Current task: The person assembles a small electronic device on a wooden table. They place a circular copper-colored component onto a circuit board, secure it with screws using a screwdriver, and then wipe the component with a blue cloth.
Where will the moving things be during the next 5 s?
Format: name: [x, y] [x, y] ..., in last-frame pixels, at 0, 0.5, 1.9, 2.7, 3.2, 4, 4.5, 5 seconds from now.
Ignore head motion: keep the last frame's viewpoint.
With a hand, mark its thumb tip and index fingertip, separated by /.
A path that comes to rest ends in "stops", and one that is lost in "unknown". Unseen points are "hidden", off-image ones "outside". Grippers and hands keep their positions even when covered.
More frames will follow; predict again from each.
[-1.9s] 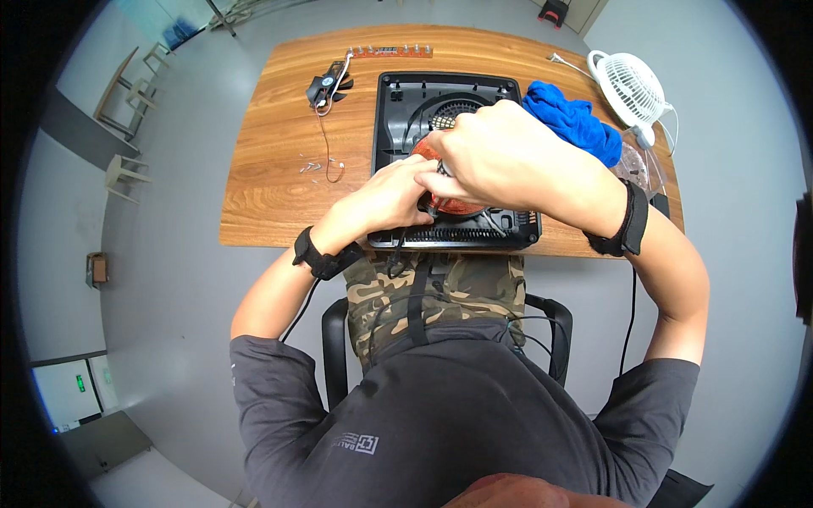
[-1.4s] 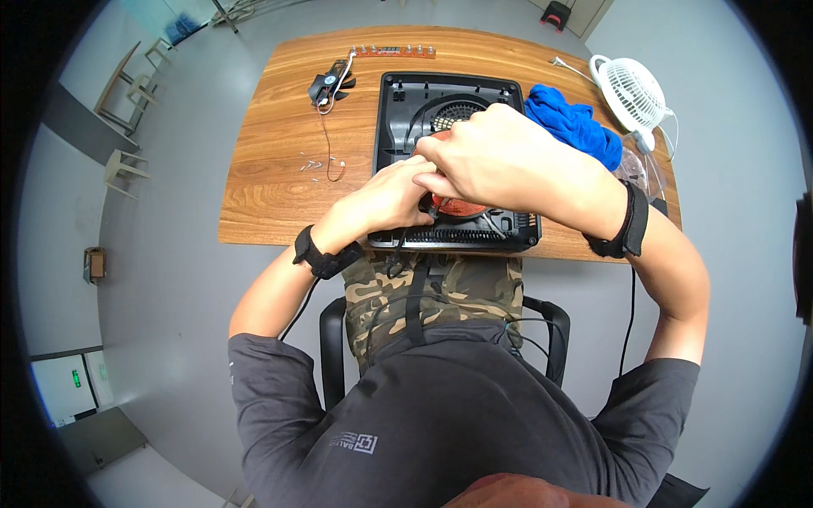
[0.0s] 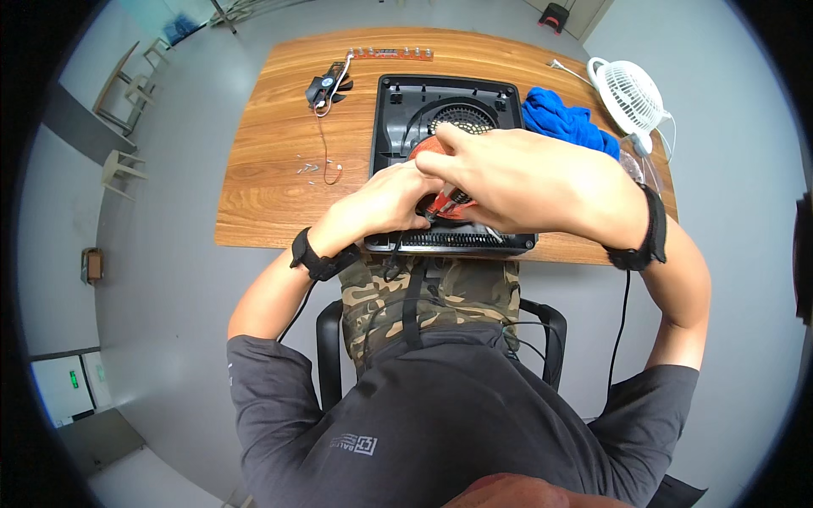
stars-and-stripes screwdriver: [447, 198] [440, 193] [443, 196] [442, 177] [446, 183] [441, 197] [446, 188] [444, 180]
right hand: [462, 203]/[445, 168] [443, 207]/[443, 166] [454, 205]/[445, 176] [441, 191]/[471, 171] [456, 205]/[459, 169] [449, 204]/[443, 169] [447, 198]/[452, 171] [448, 203]/[451, 162]

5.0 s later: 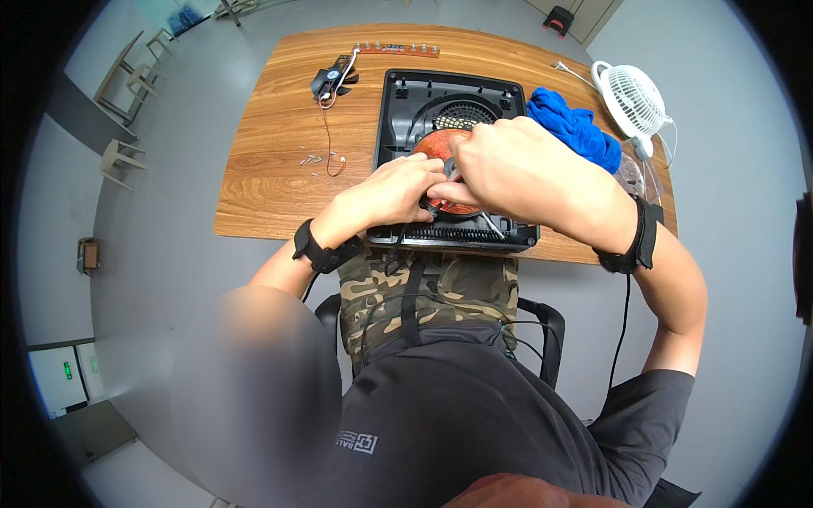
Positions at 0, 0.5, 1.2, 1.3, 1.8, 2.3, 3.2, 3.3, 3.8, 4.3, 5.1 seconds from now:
stars-and-stripes screwdriver: [451, 173] [445, 181] [453, 177] [453, 175] [459, 149] [491, 94] [491, 111] [486, 110] [482, 117] [522, 104] [557, 107]
small metal screw: hidden hidden hidden hidden hidden hidden [300, 159] [300, 159] [302, 159] [338, 108] [481, 131]
left hand: [430, 217]/[442, 189] [430, 219]/[444, 187] [429, 219]/[439, 190] [430, 219]/[440, 190] [429, 221]/[440, 189] [329, 145]/[331, 137] [289, 160]/[296, 154] [289, 161]/[295, 155] [298, 163]/[297, 158] [338, 111]/[336, 110] [480, 141]/[478, 132]
right hand: [455, 195]/[459, 155] [455, 196]/[460, 161] [458, 190]/[481, 166] [462, 187]/[484, 163] [469, 159]/[504, 117] [503, 89]/[534, 73] [502, 103]/[531, 88] [497, 105]/[526, 89] [488, 111]/[516, 96] [525, 97]/[548, 87] [567, 107]/[581, 97]

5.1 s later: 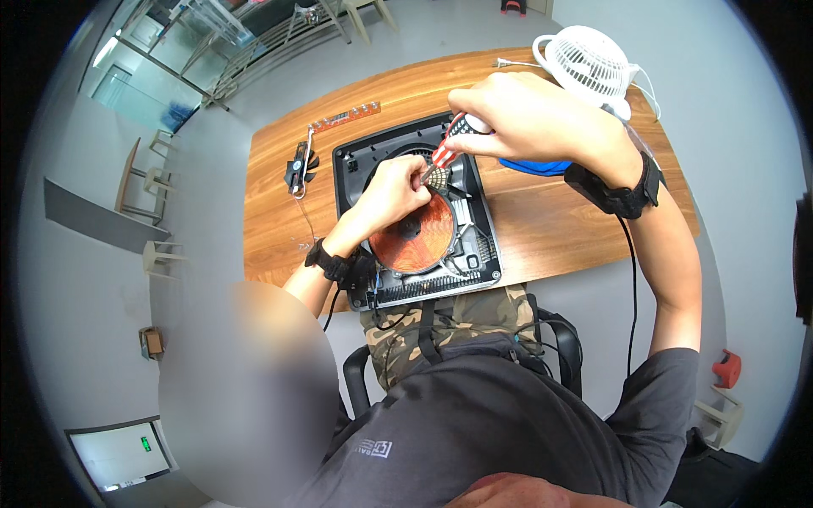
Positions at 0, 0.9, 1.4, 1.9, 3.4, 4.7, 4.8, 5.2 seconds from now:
stars-and-stripes screwdriver: [448, 149] [453, 157] [451, 154] [458, 158] [439, 168] stops
left hand: [423, 191]/[417, 183] [431, 188]/[425, 181] [440, 193]/[438, 173] [439, 224]/[439, 189] [443, 227]/[442, 189] stops
right hand: [454, 146]/[477, 119] [459, 156]/[484, 125] [433, 151]/[471, 123] [446, 150]/[482, 129] [427, 158]/[430, 135] [430, 152]/[447, 133] [426, 150]/[445, 128] [436, 160]/[435, 136]

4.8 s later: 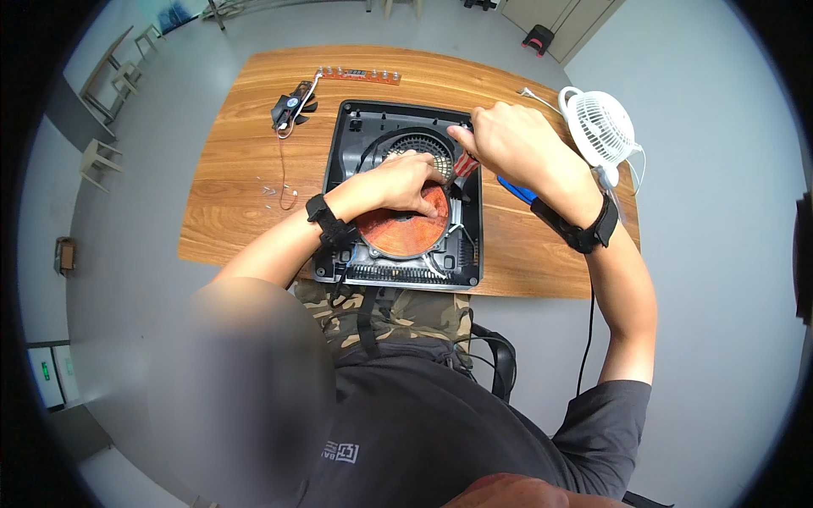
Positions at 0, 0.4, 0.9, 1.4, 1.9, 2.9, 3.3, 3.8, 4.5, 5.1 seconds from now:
stars-and-stripes screwdriver: [467, 161] [468, 162] [468, 163] [470, 163] [472, 162] [470, 166] [469, 173] [469, 170] [507, 134] [509, 202]
right hand: [461, 141]/[484, 130] [469, 155]/[474, 133] [476, 158]/[483, 135] [481, 165]/[484, 139] [487, 166]/[485, 136] [479, 165]/[495, 144] [472, 169]/[492, 157] [470, 174]/[485, 159] [514, 145]/[530, 139] [512, 219]/[519, 196]

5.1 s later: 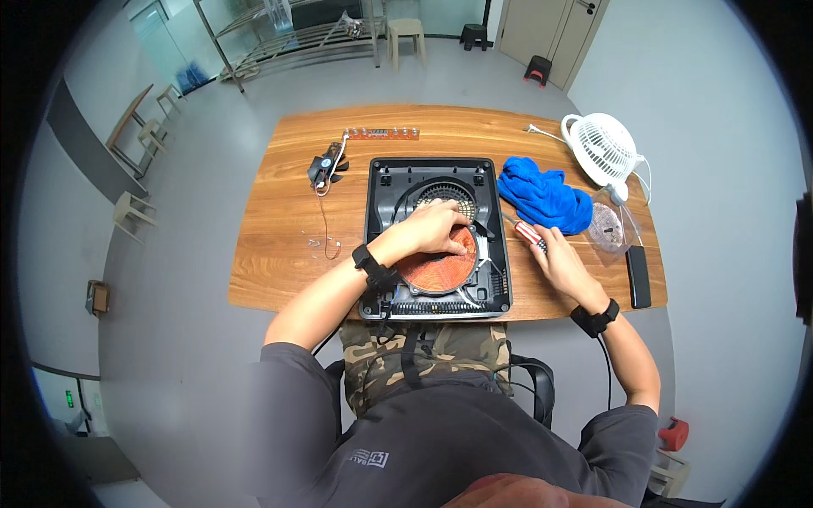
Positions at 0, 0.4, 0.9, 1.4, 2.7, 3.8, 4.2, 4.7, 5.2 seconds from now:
stars-and-stripes screwdriver: [528, 234] [515, 242] [515, 245] [515, 245] [515, 245] [515, 245] [515, 245] [515, 245] hidden
small black cooling fan: [328, 166] [328, 166] [328, 166] [335, 162] [312, 129] [400, 152] [409, 163] [411, 158] [413, 153]
blue cloth: [546, 197] [546, 197] [546, 197] [546, 197] [542, 198] [434, 164] [451, 157] [436, 174] [453, 168]
left hand: [462, 254]/[466, 223] [462, 252]/[466, 222] [357, 166]/[351, 157] [332, 169]/[322, 160] [309, 147]/[297, 131] [406, 187]/[418, 170] [412, 202]/[416, 185] [406, 210]/[412, 191] [410, 189]/[409, 180]
right hand: [533, 248]/[537, 227] [515, 251]/[524, 238] [515, 239]/[531, 234] [530, 202]/[535, 176] [527, 199]/[533, 176] [423, 145]/[439, 107] [440, 139]/[449, 115] [433, 141]/[445, 130] [439, 143]/[444, 117]

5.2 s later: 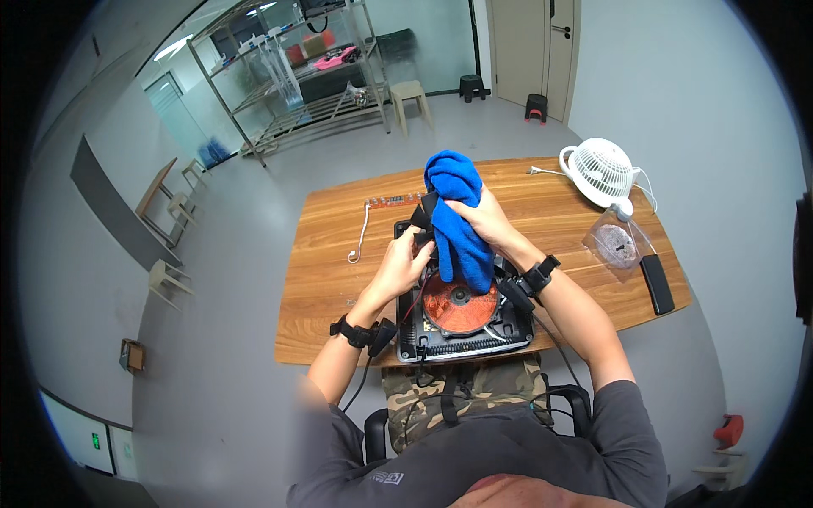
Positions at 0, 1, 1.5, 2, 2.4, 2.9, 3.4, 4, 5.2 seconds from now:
small black cooling fan: [426, 213] [425, 206] [425, 210] [429, 210] [419, 200] [420, 205] [413, 200] [415, 205] [401, 196]
left hand: [428, 245]/[427, 237] [430, 237]/[430, 227] [433, 240]/[430, 227] [431, 220]/[438, 218] [435, 216]/[428, 202] [437, 226]/[433, 219] [432, 220]/[424, 204] [428, 218]/[420, 207] [421, 214]/[405, 201]
right hand: [446, 201]/[447, 178] [450, 196]/[445, 192] [451, 202]/[445, 193] [460, 193]/[453, 185] [447, 195]/[443, 189] [450, 194]/[444, 199] [439, 203]/[438, 188] [448, 197]/[451, 175] [428, 208]/[428, 185]

